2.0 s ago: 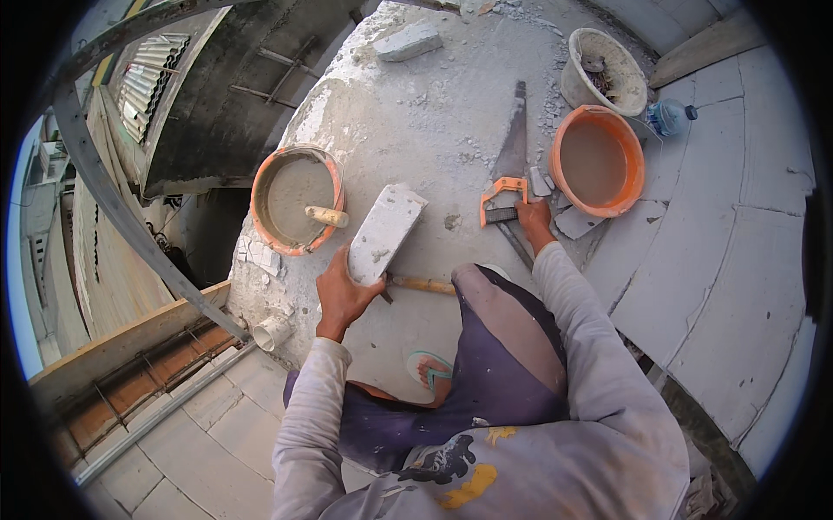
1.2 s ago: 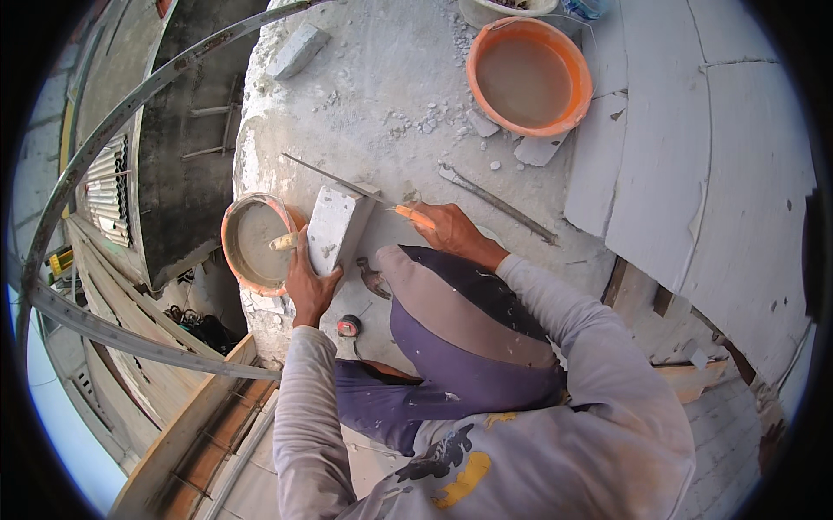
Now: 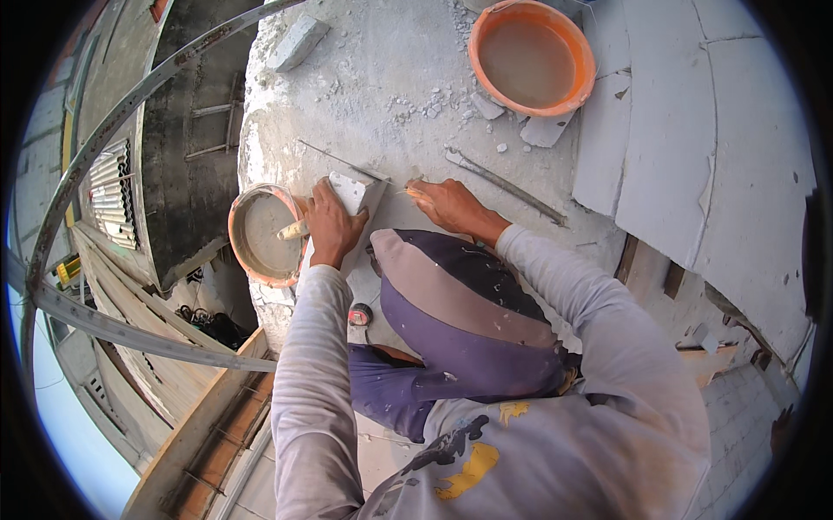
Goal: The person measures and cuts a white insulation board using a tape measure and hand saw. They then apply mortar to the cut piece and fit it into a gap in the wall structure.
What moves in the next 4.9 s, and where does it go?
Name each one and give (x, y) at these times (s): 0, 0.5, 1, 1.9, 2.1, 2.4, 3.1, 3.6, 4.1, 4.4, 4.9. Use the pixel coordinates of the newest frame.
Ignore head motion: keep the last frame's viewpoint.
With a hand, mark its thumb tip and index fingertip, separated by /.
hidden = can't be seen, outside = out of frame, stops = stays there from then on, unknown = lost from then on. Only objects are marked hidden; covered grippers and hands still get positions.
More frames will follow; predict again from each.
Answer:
hand saw with orange handle: (371, 177) (360, 175) (366, 170) (374, 176) (390, 179) (405, 175) (355, 176) (349, 175) (357, 171) stops
right hand: (417, 203)/(410, 186) (409, 200)/(401, 185) (413, 192)/(406, 180) (422, 198)/(416, 184) (433, 200)/(425, 188) (447, 195)/(441, 185) (406, 197)/(400, 186) (402, 199)/(392, 186) (402, 187)/(391, 175) stops

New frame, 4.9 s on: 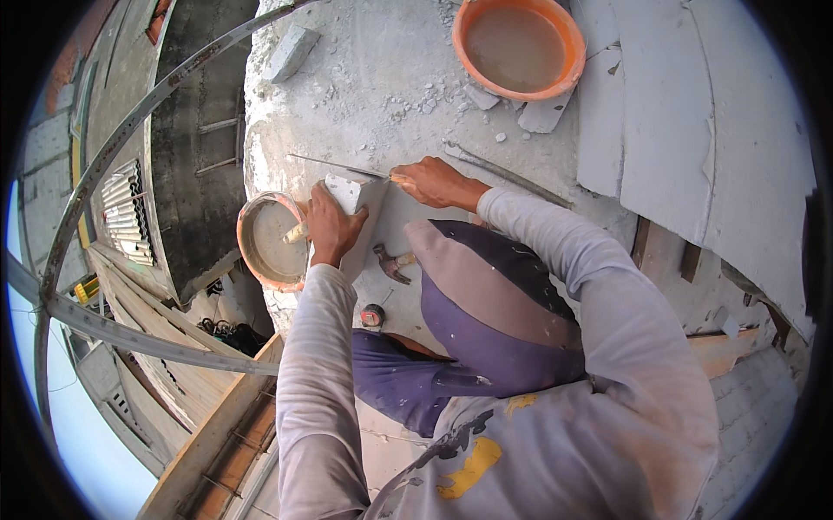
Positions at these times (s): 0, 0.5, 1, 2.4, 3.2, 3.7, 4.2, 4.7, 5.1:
hand saw with orange handle: (358, 170) (356, 168) (456, 172) (440, 180) (410, 176) (389, 168) (380, 172) (368, 164) (374, 166)
right hand: (403, 186)/(395, 177) (403, 185)/(393, 172) (491, 197)/(486, 185) (478, 201)/(473, 195) (449, 192)/(444, 185) (428, 184)/(423, 176) (428, 191)/(419, 177) (414, 182)/(410, 174) (416, 179)/(410, 170)

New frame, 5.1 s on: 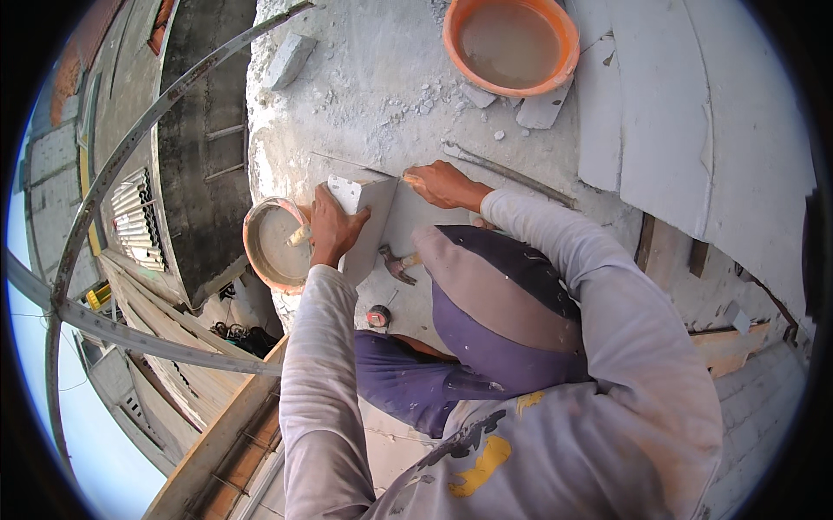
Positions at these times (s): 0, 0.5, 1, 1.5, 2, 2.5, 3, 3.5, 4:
white rectangular block: (358, 217) (359, 219) (363, 213) (360, 211) (381, 205) (422, 182) (399, 176) (398, 169) (398, 169)
hand saw with orange handle: (374, 170) (368, 173) (378, 173) (434, 136) (410, 112) stops
red and black tape measure: (379, 317) (379, 317) (379, 317) (379, 317) (379, 317) (379, 317) (379, 317) (384, 312) (372, 275)
left hand: (367, 208)/(331, 188) (367, 208)/(329, 187) (371, 212)/(333, 189) (366, 232)/(327, 208) (366, 258)/(315, 235) (403, 242)/(411, 236) (403, 226)/(429, 211) (391, 302)/(373, 309) (366, 282)/(362, 267)
right hand: (416, 182)/(410, 172) (408, 189)/(399, 179) (423, 188)/(415, 175) (463, 140)/(460, 119) (409, 145)/(404, 155) (364, 182)/(382, 154) (355, 201)/(356, 172) (364, 220)/(352, 216) (376, 259)/(384, 250)

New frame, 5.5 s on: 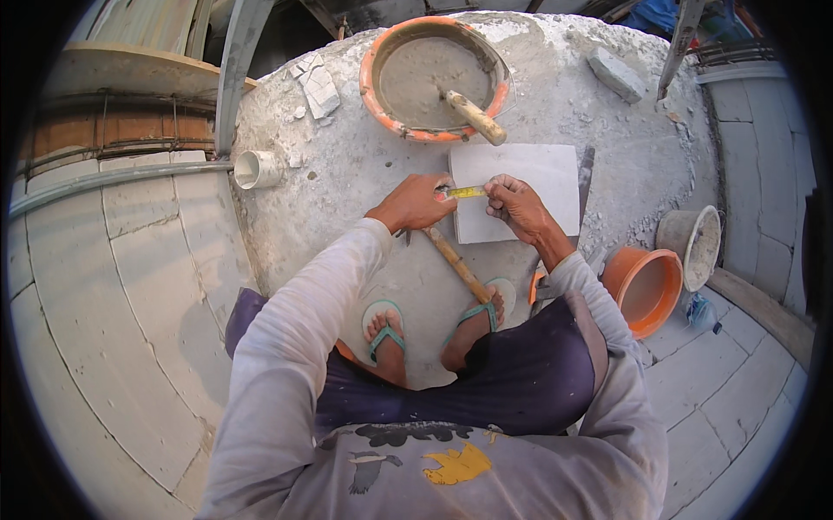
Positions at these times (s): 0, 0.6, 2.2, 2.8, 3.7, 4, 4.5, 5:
red and black tape measure: (440, 194) (424, 169) hidden hidden hidden hidden hidden hidden
left hand: (450, 205)/(448, 192) (430, 173)/(430, 168) unknown
right hand: (486, 186)/(488, 189) (535, 169)/(539, 168) unknown

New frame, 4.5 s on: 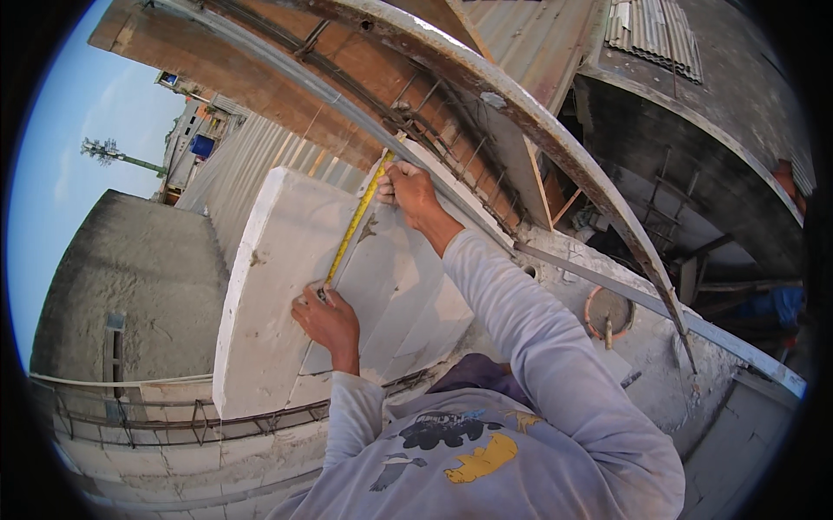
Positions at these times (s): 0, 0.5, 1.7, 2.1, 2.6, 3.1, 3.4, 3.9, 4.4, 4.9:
hand saw with orange handle: (630, 380) (630, 380) (630, 380) (630, 380) (630, 380) (630, 380) (630, 380) (630, 380) (630, 380) (611, 395)
red and black tape measure: (321, 294) (321, 298) (568, 352) (584, 337) (589, 335) (590, 335) (590, 335) (586, 340) (558, 371) (550, 329)
left hand: (328, 290)/(316, 288) (328, 293)/(318, 291) (564, 354)/(563, 353) (581, 338)/(580, 337) (588, 333)/(589, 326) (590, 329)/(592, 323) (590, 330)/(592, 322) (585, 337)/(586, 333) (555, 374)/(555, 370) (552, 330)/(550, 315)
right hand: (386, 162)/(381, 174) (380, 164)/(376, 177) (598, 375)/(603, 377) (610, 358)/(615, 358) (612, 357)/(615, 356) (614, 356)/(616, 355) (615, 354)/(617, 353) (611, 358)/(613, 358) (573, 396)/(578, 395) (581, 404)/(588, 408)

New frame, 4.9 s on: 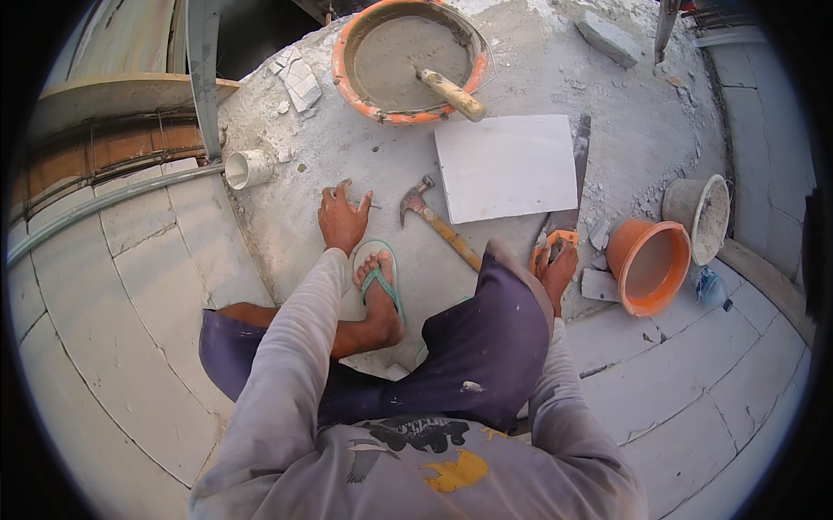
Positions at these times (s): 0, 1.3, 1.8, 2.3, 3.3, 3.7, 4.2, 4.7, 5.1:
hand saw with orange handle: (575, 195) (608, 166) (618, 155) (616, 150) (612, 190) (606, 180) (606, 187) (598, 217) (606, 213)
left hand: (371, 195)/(347, 180) (534, 137)/(544, 111) (533, 136)/(544, 111) (533, 137)/(543, 112) (533, 135)/(544, 109) (534, 135)/(544, 110) (532, 134)/(542, 108) (529, 149)/(536, 104) (488, 199)/(526, 141)
right hand: (543, 249)/(558, 244) (537, 220)/(554, 207) (535, 227)/(551, 213) (536, 225)/(553, 210) (526, 265)/(543, 252) (528, 253)/(544, 239) (521, 261)/(537, 246) (518, 259)/(536, 245) (528, 246)/(544, 231)

